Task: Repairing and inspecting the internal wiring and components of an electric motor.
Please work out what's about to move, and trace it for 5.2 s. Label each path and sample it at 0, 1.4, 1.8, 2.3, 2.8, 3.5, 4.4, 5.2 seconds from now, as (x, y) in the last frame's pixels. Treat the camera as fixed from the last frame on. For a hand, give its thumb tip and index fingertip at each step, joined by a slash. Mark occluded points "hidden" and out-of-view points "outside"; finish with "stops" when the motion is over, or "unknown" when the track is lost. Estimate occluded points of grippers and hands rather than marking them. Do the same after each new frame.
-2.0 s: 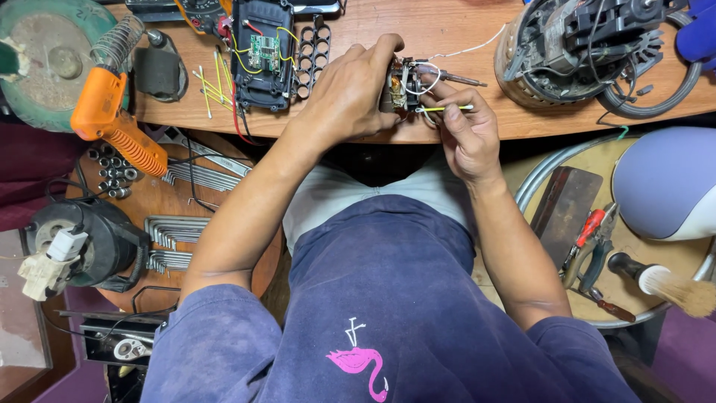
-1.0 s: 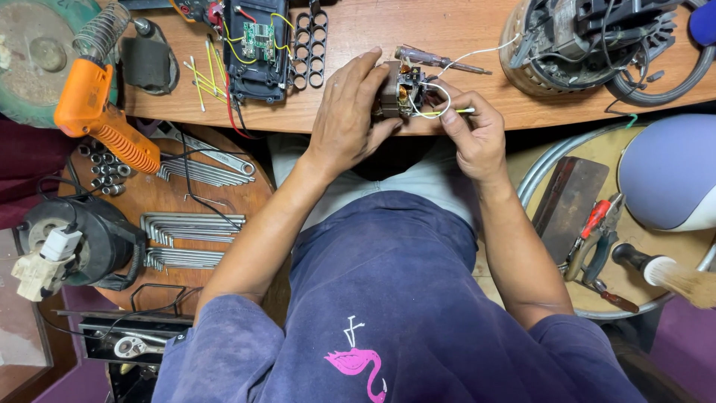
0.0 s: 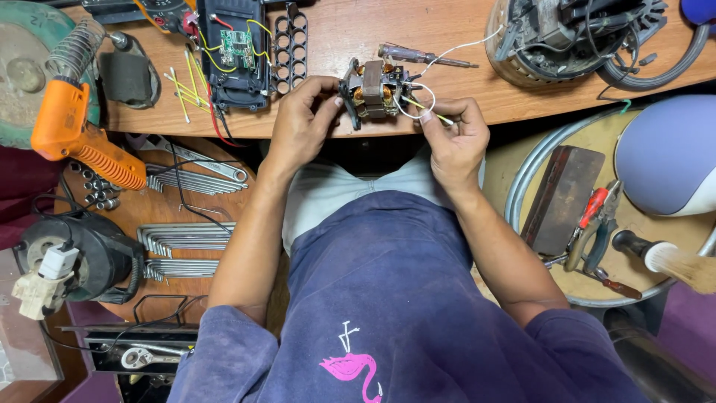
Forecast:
small electric motor with copper coils and white wires: (374, 90) (377, 92) (375, 93) (374, 92) (369, 98) (367, 103) stops
yellow cotton swab: (430, 112) (406, 111) (408, 106) (407, 106) (404, 111) (401, 117) stops
left hand: (337, 96)/(342, 87) (340, 101)/(343, 93) (338, 103)/(344, 97) (341, 101)/(342, 92) (333, 111)/(339, 102) (334, 114)/(336, 107) stops
right hand: (426, 111)/(435, 107) (414, 115)/(417, 116) (413, 113)/(416, 111) (410, 113)/(412, 109) (407, 112)/(410, 111) (406, 116)/(408, 117) stops

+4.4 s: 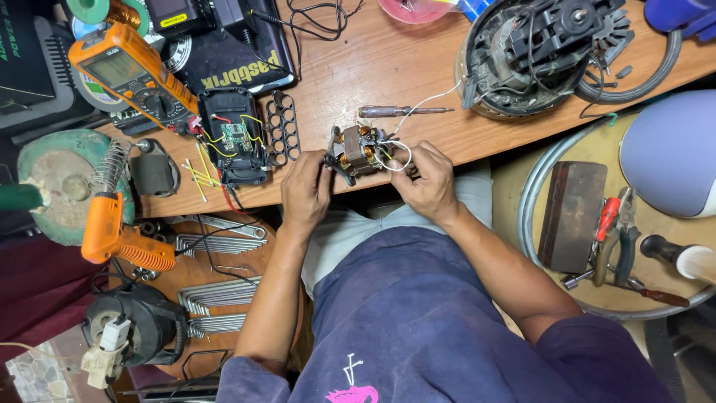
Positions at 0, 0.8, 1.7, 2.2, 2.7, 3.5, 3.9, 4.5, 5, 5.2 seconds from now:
small electric motor with copper coils and white wires: (357, 150) (357, 150) (357, 149) (371, 146) (365, 146) (370, 145) (374, 142) (372, 142) (367, 144) (364, 144)
left hand: (327, 164)/(331, 156) (326, 163)/(327, 157) (328, 164)/(327, 158) (404, 162)/(398, 140) (347, 140)/(345, 124) (356, 143)/(362, 129) (375, 147)/(374, 133) (358, 126)/(353, 129) (388, 143)/(379, 126) (387, 147)/(385, 137)

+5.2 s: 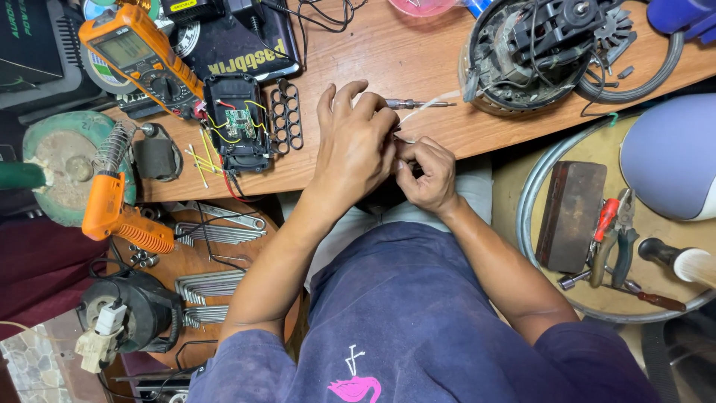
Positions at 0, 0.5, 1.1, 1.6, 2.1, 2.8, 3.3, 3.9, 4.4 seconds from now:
left hand: (392, 140)/(390, 130) (373, 191)/(374, 173) (364, 178)/(319, 137) (371, 181)/(317, 130) (368, 170)/(311, 136) (356, 185)/(358, 178) (391, 190)/(393, 184) (391, 186)/(389, 185) (388, 182)/(384, 186)

